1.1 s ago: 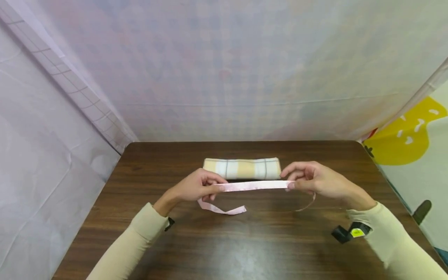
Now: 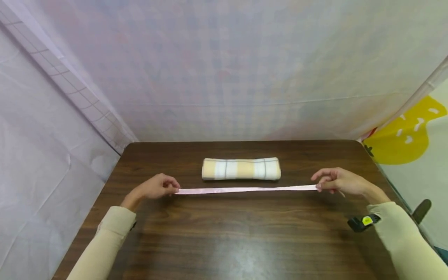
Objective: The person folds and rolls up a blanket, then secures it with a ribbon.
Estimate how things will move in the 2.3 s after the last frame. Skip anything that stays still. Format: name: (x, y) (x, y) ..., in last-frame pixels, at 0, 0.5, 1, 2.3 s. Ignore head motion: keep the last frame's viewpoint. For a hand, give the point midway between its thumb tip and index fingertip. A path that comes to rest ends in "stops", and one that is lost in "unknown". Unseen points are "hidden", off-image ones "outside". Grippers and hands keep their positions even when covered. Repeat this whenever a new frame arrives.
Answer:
left hand: (186, 189) (176, 192) (174, 185) (231, 167)
right hand: (319, 182) (322, 183) (325, 187) (266, 170)

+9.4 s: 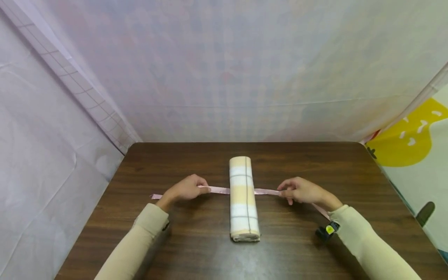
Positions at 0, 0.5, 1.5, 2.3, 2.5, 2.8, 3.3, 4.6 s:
pink satin ribbon: (255, 191) (255, 191) (252, 188) (245, 188) (244, 188) (245, 188) (228, 193) (242, 188)
left hand: (216, 190) (219, 184) (214, 184) (214, 181) (213, 181) (213, 182) (213, 183) (261, 164)
right hand: (284, 192) (286, 195) (257, 190) (223, 218) (220, 225) (217, 225) (231, 206) (272, 176)

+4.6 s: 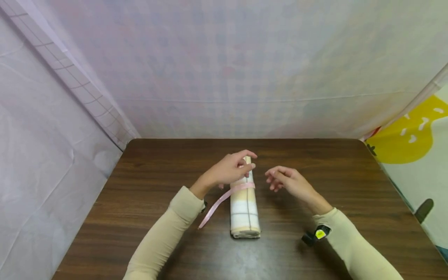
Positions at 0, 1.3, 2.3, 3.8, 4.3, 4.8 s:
left hand: (262, 161) (295, 241) (241, 180) (240, 179) (236, 182) (239, 184)
right hand: (272, 173) (252, 183) (254, 183) (258, 183) (261, 187) (260, 188)

